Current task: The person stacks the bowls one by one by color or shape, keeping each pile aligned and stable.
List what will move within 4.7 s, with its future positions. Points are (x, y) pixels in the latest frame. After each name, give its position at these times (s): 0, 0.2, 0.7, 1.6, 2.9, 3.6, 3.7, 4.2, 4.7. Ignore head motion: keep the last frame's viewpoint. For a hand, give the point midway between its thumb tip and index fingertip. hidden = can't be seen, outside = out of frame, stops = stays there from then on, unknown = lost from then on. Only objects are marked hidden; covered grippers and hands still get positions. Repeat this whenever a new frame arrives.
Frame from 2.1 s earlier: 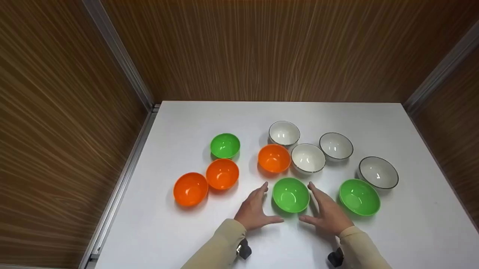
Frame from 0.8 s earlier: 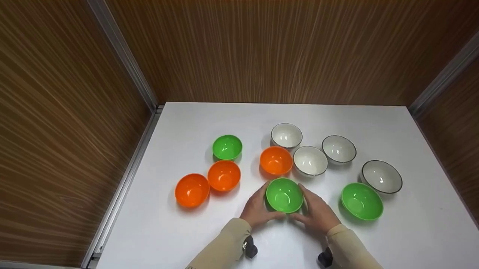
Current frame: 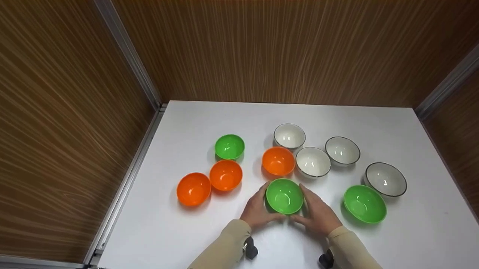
green plastic bowl: (364, 204) (364, 204) (364, 204) (357, 201) (346, 198) (342, 192) (340, 190) (312, 190) (294, 194)
left hand: (282, 196) (281, 196) (281, 196) (281, 196) (282, 193) (286, 192) (288, 192) stops
right hand: (299, 199) (306, 197) (358, 190) (382, 200) (351, 196) (347, 190) (345, 189) (320, 189) (302, 193)

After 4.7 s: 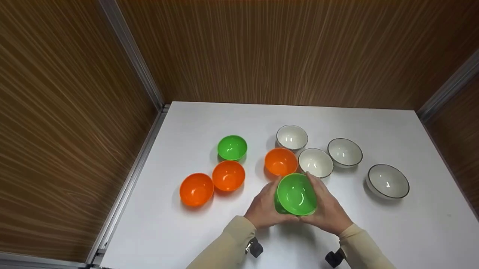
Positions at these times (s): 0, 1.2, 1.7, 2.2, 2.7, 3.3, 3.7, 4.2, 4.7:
green plastic bowl: (297, 194) (290, 195) stops
left hand: (294, 193) (287, 194) (286, 195) (285, 195) (284, 195) (285, 195) (281, 189) (260, 160) (235, 142)

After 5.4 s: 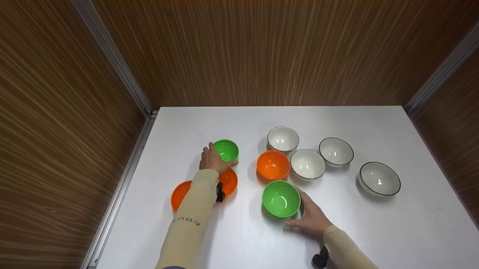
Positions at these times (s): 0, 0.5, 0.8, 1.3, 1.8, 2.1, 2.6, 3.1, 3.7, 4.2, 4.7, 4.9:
green plastic bowl: (225, 152) (225, 151) (225, 151) (226, 150) (225, 145) (226, 144) (243, 152) (266, 172) (277, 186) (282, 190) (284, 193) (284, 195)
left hand: (228, 150) (228, 150) (229, 151) (230, 150) (229, 146) (230, 145) (246, 151) (266, 170) (279, 186) (285, 190) (287, 193) (287, 195)

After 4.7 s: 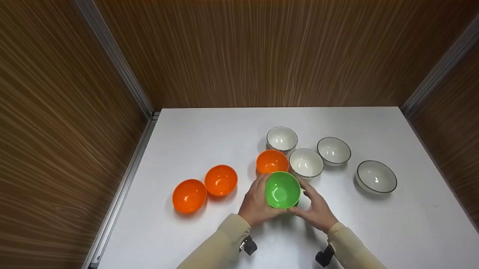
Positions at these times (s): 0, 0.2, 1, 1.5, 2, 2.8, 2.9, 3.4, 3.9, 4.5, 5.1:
green plastic bowl: (282, 190) (282, 192) (282, 194) (281, 194) (278, 195) (257, 190) (256, 190) (249, 184) stops
left hand: (285, 190) (285, 192) (284, 194) (282, 194) (274, 198) (254, 195) (253, 194) (248, 188) stops
right hand: (296, 191) (297, 192) (295, 196) (296, 196) (292, 200) (271, 195) (269, 195) (262, 189) (262, 189) (262, 188) (267, 191)

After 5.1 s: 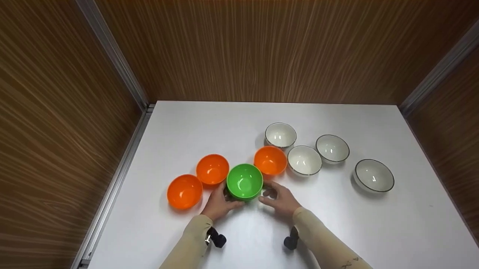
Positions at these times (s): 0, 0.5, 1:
left hand: (242, 187) (241, 201) (254, 216)
right hand: (264, 188) (283, 175) (283, 169)

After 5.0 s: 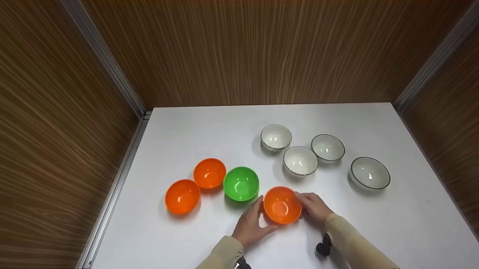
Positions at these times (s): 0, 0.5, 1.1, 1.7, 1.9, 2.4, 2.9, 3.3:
orange plastic bowl: (210, 173) (210, 173) (210, 173) (210, 173) (211, 172) (212, 172) (211, 170) (214, 161)
left hand: (274, 208) (262, 198) (224, 171) (212, 168) (215, 169) (218, 171) (217, 168) (221, 161)
right hand: (297, 198) (297, 193) (294, 199) (291, 202) (291, 203) (291, 203) (290, 193) (289, 177)

